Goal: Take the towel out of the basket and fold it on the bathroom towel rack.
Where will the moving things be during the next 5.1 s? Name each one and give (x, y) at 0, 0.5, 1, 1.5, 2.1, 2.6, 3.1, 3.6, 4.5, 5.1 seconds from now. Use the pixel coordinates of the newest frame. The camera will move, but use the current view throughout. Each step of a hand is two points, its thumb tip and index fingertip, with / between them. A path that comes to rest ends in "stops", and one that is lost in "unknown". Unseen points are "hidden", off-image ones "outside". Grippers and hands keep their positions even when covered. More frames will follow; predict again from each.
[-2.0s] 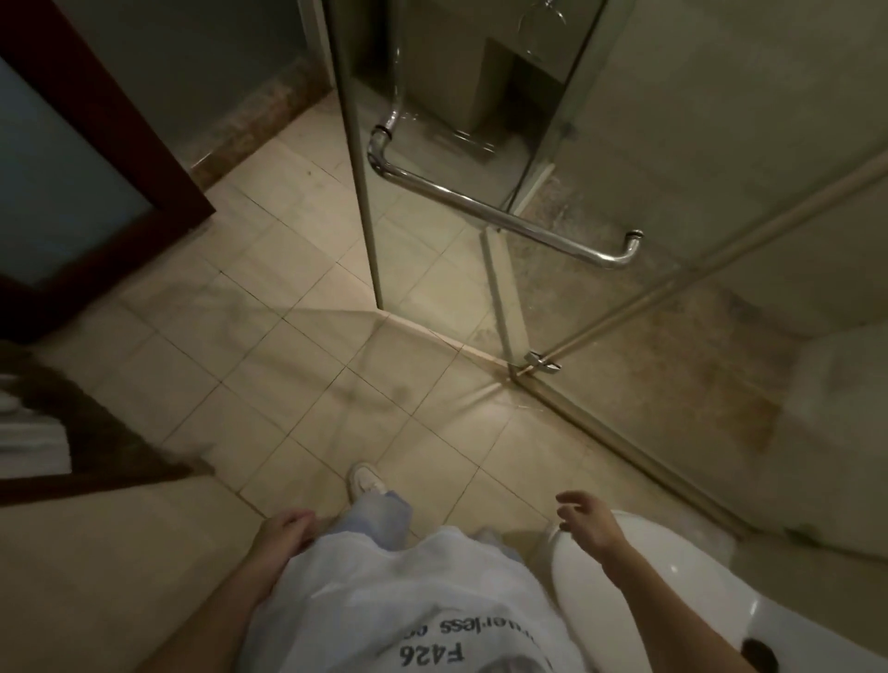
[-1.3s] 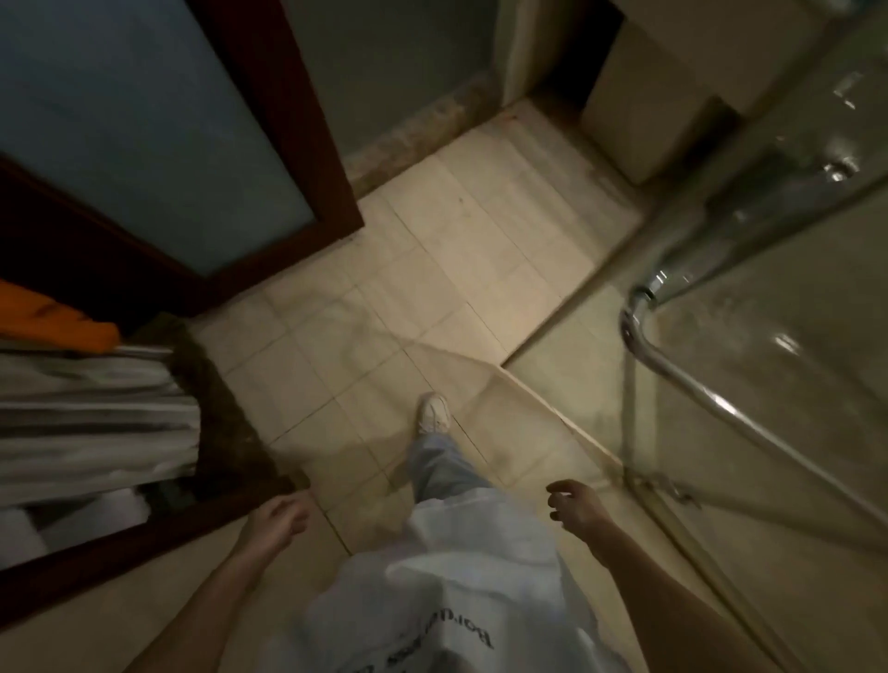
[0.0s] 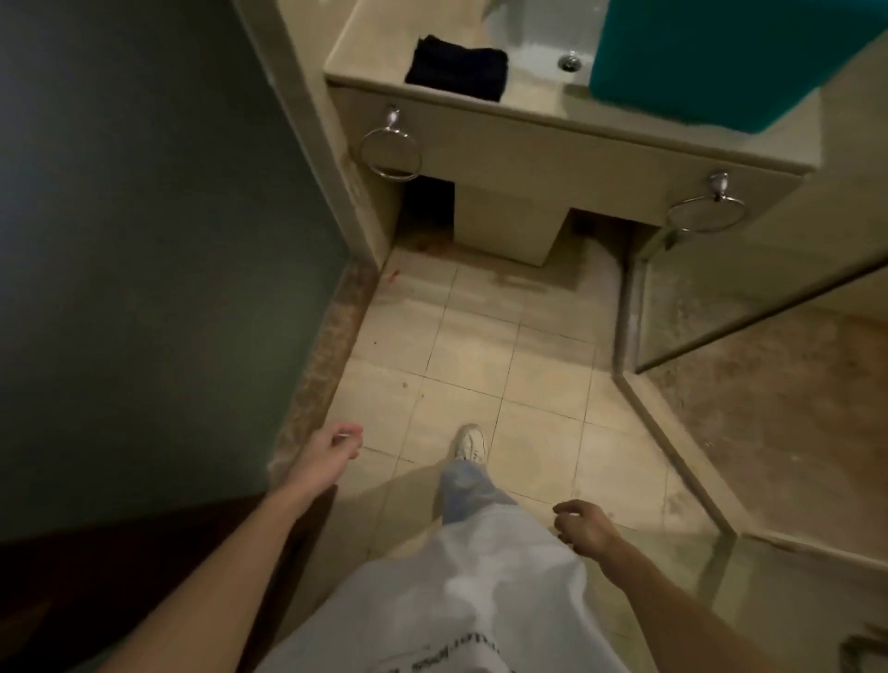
folded white towel: hidden outside outside outside (711, 25) (703, 30) (718, 6) outside outside outside
left hand: (359, 436)/(364, 433) (406, 331)/(410, 331) (523, 74)/(526, 83) outside outside/(632, 6) outside/(649, 8) outside outside outside outside
right hand: (564, 523)/(556, 519) (633, 295)/(627, 293) (765, 186)/(763, 183) outside outside/(803, 23) (769, 15)/(803, 38) (761, 17)/(796, 40) (755, 1)/(753, 56) outside outside

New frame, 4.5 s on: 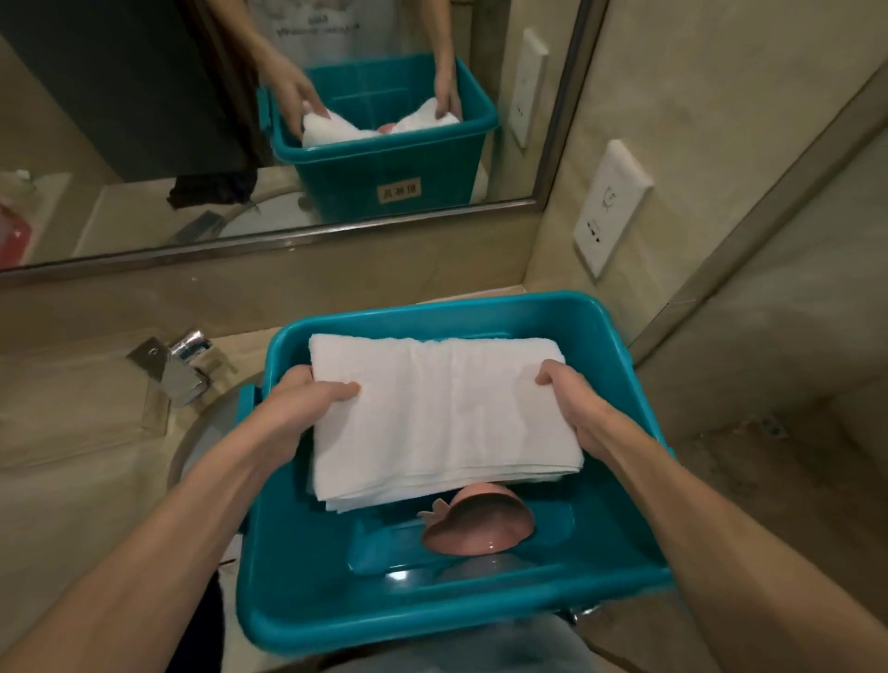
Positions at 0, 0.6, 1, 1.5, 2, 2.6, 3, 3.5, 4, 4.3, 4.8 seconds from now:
folded white towel: (444, 416) (486, 402) outside hidden hidden hidden hidden hidden hidden hidden hidden
left hand: (359, 386)/(348, 378) (367, 294)/(381, 272) (634, 454)/(646, 396) unknown
right hand: (537, 374)/(533, 384) (728, 448)/(707, 421) unknown

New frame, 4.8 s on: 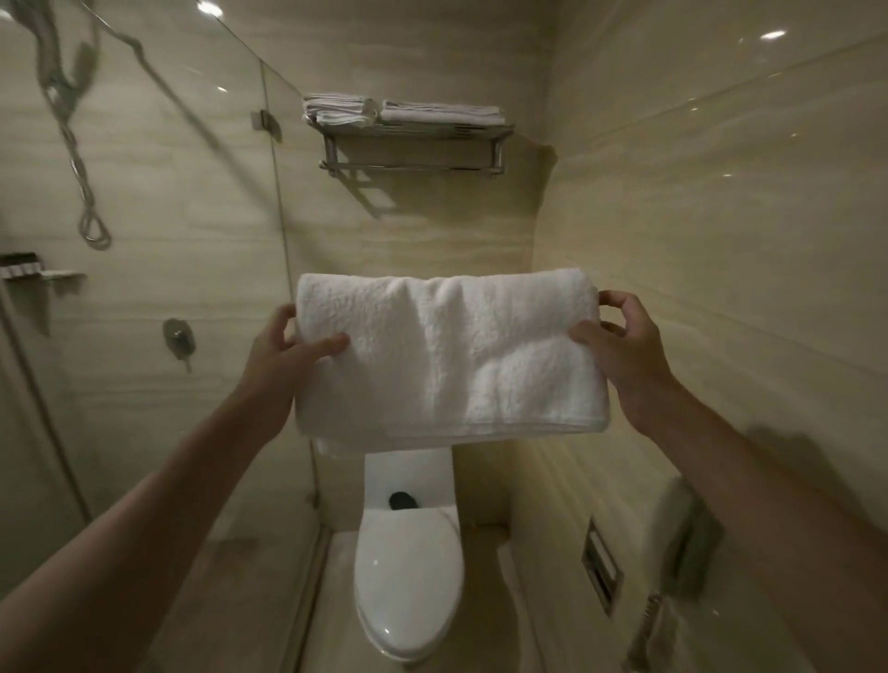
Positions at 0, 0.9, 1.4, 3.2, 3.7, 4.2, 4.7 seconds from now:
folded white towel: (451, 359) (403, 259) (419, 171) (437, 90) (437, 97) stops
left hand: (345, 340)/(323, 310) (340, 259)/(325, 241) (365, 165)/(353, 148) (403, 65)/(398, 66) (418, 89)/(414, 87) (419, 130)/(411, 106) (413, 253)/(407, 247)
right hand: (572, 326)/(588, 298) (464, 242)/(470, 223) (474, 157)/(481, 140) (482, 83)/(482, 92) (458, 94)/(459, 85) (456, 135)/(462, 112) (447, 248)/(447, 241)

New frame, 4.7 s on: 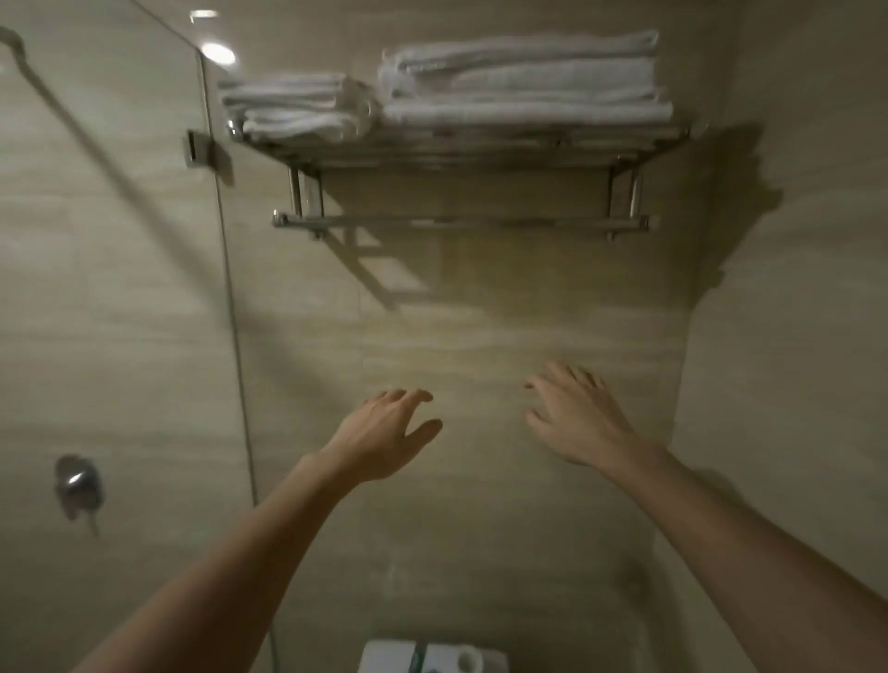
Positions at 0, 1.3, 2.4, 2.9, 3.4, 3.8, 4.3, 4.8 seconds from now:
right hand: (525, 407)/(524, 384) outside unknown

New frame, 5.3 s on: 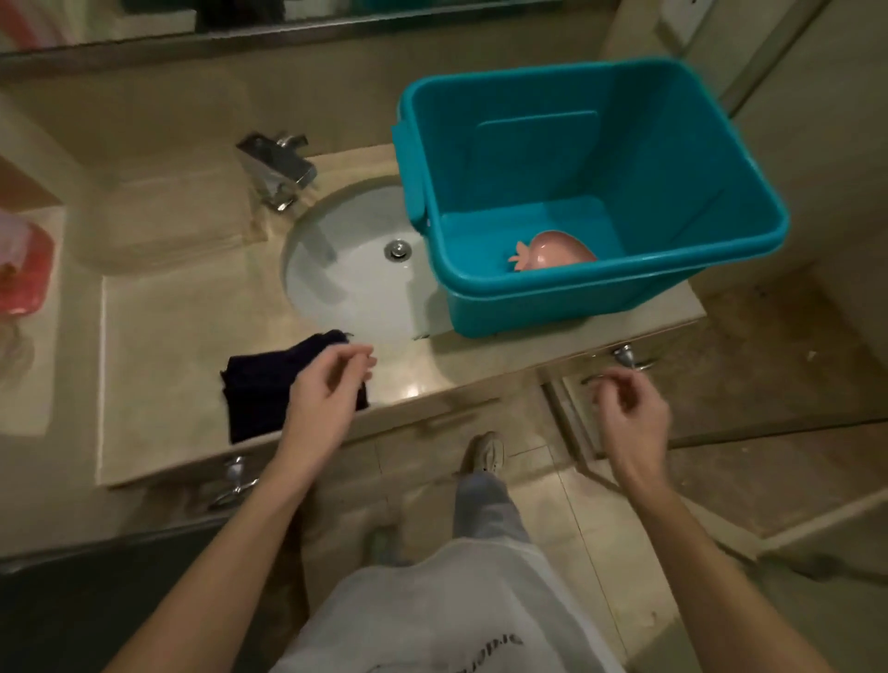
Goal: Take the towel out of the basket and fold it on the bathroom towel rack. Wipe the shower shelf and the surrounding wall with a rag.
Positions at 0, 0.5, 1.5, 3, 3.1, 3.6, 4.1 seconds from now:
dark purple rag: (277, 386) (277, 386) (302, 385) (335, 370) (334, 368) (384, 368) outside
left hand: (363, 357)/(374, 351) (445, 154)/(449, 144) (243, 357)/(215, 361) (312, 360)/(294, 371) (322, 363)/(305, 372) (383, 372)/(375, 356) outside
right hand: (602, 387)/(596, 374) (609, 162)/(597, 162) (319, 238)/(319, 227) (339, 363)/(341, 353) (342, 362)/(345, 352) (406, 367)/(390, 365) outside/(664, 646)

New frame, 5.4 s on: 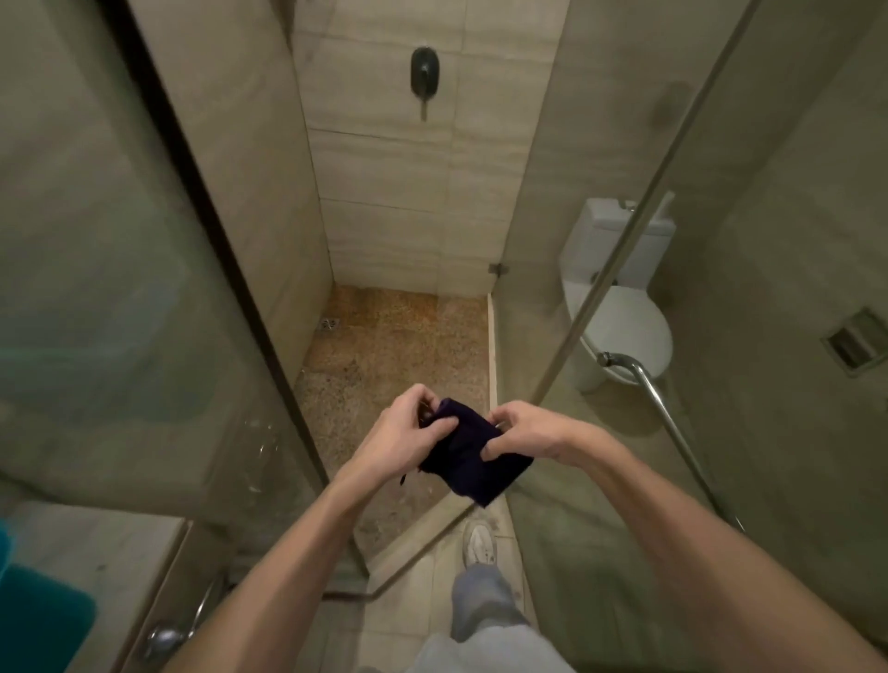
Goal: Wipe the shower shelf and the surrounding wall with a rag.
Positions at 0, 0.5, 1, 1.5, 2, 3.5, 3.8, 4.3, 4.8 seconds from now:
dark purple rag: (469, 452) (447, 262) (388, 173) (316, 81) (288, 40) outside outside outside outside
left hand: (456, 418)/(438, 417) (438, 252)/(438, 249) (396, 147)/(393, 145) (322, 76)/(323, 70) (273, 13)/(273, 13) outside outside outside outside
right hand: (480, 457)/(476, 441) (460, 263)/(465, 264) (395, 170)/(406, 197) (322, 88)/(316, 90) (288, 30)/(287, 37) outside outside unknown

